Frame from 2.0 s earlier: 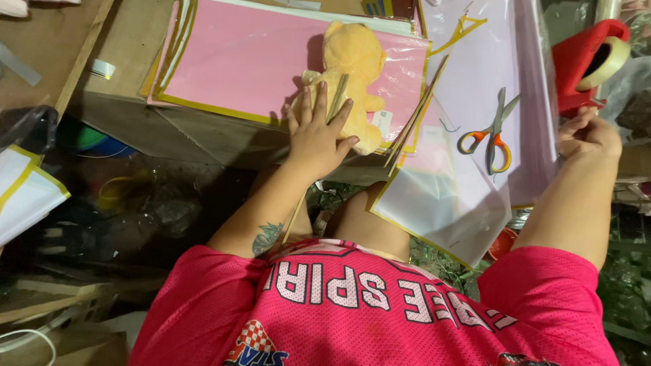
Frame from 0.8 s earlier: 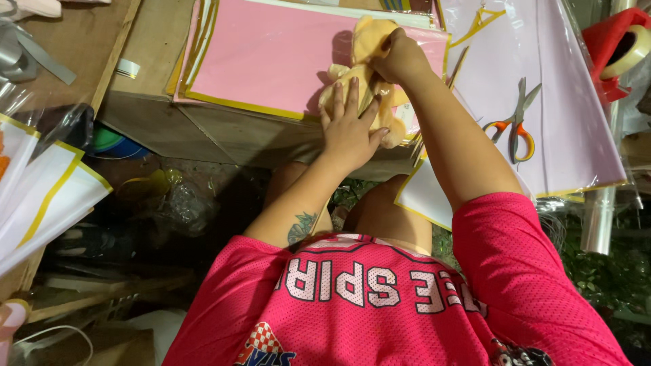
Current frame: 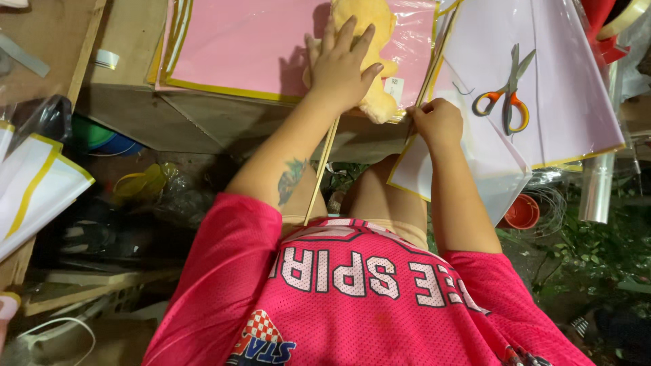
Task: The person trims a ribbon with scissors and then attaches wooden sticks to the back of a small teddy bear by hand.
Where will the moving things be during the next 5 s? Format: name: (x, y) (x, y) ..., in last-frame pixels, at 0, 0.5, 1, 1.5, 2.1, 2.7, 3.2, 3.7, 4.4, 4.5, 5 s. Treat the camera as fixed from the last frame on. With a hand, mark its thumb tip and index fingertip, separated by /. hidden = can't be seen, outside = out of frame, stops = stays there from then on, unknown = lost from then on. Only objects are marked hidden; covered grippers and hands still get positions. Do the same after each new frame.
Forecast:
yellow teddy bear: (358, 51) (355, 52) (352, 55) (335, 80) stops
bundle of wooden sticks: (329, 142) (334, 135) (338, 127) (335, 139) stops
single wooden stick: (432, 66) (436, 70) (386, 93) (298, 165) (292, 168) (301, 151) (308, 138) (292, 136) hidden hidden hidden
single wooden stick: hidden hidden (421, 93) (421, 93) (421, 93) (421, 93) (421, 93) (415, 84) (335, 117) stops
left hand: (382, 61)/(372, 24) (368, 69)/(367, 30) (309, 79)/(305, 77) (337, 117)/(347, 116) (353, 122)/(357, 123) (353, 122)/(356, 123) (350, 122)/(354, 123) (347, 121)/(353, 118) (334, 102)/(357, 114) (350, 113)/(355, 116) (344, 111)/(355, 113)
right hand: (411, 108)/(422, 115) (420, 98)/(425, 105) (398, 155)/(399, 158) (339, 190)/(344, 194) (334, 182)/(342, 187) (337, 176)/(345, 179) (408, 122)/(411, 124) (413, 122)/(412, 113) (341, 181)/(354, 165) (335, 182)/(349, 167) (341, 166)/(352, 164)

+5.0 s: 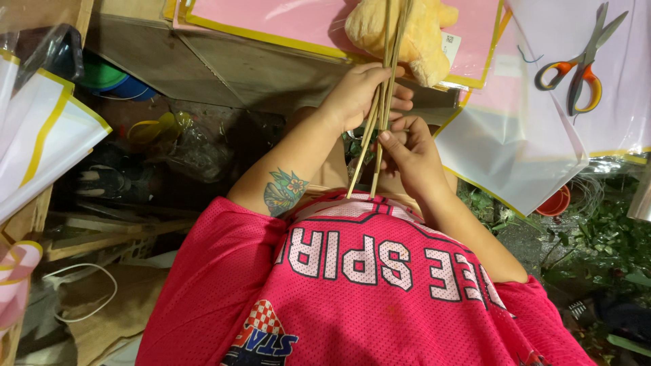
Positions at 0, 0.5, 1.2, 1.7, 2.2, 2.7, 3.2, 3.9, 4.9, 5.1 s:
bundle of wooden sticks: (380, 100) (378, 95) (378, 96) (379, 94) (379, 91) (380, 92) (374, 87) stops
single wooden stick: (387, 71) (365, 78) (361, 80) (380, 72) (355, 73) (364, 68) (365, 68) hidden hidden hidden
left hand: (394, 68)/(404, 71) (377, 65)/(390, 76) (371, 72)/(377, 82) (377, 65)/(385, 80) (369, 48)/(369, 64) (374, 44)/(384, 58) (376, 51)/(388, 60) (382, 62)/(390, 16) (386, 42)/(389, 30) (382, 43)/(398, 29)
right hand: (384, 133)/(396, 132) (379, 140)/(392, 130) (375, 139)/(392, 123) (374, 138)/(391, 121) (367, 126)/(383, 106) (356, 119)/(355, 101) (352, 79)/(366, 101) (387, 96)/(402, 87) (382, 100)/(391, 63) (378, 103)/(388, 61)

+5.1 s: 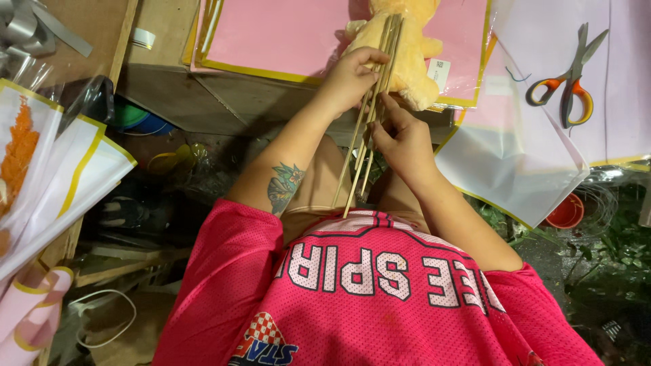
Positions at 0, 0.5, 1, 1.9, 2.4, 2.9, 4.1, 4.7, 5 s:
yellow teddy bear: (395, 43) (395, 43) (395, 43) (395, 43) (395, 43) (395, 43) (395, 43) (395, 43) (384, 32)
left hand: (375, 74)/(389, 61) (393, 83)/(396, 62) (391, 80)/(397, 66) (394, 78)/(396, 68) (386, 80)/(390, 75) (383, 83)/(389, 77) (388, 75)/(391, 72) stops
right hand: (375, 127)/(382, 90) (377, 128)/(384, 95) (378, 127)/(385, 97) (463, 106)/(474, 74) outside outside (649, 52)/outside (395, 7)/(411, 16) (375, 5)/(400, 14)

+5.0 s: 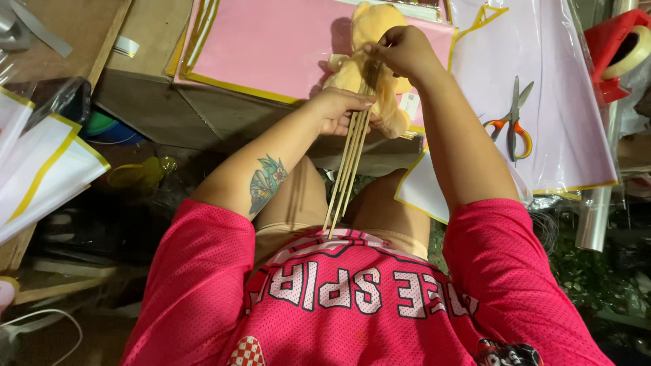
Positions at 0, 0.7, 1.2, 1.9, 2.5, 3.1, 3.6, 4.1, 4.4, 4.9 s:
right hand: (364, 45)/(386, 55) (365, 60)/(394, 58) (394, 79)/(396, 63) (469, 53)/(482, 23) (624, 67)/(627, 76) (620, 105)/(618, 101) (591, 99)/(599, 99) (522, 74)/(537, 75) (375, 59)/(388, 69) (360, 65)/(372, 64)

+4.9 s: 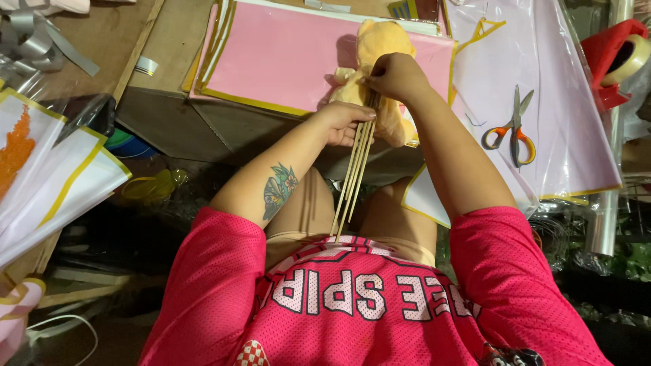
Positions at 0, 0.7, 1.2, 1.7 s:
left hand: (374, 116)/(376, 113) (374, 115)/(377, 114) (370, 116)/(374, 113) (359, 118)/(358, 110)
right hand: (363, 82)/(374, 81) (380, 90)/(400, 83) (382, 107)/(382, 74) (373, 119)/(373, 87)

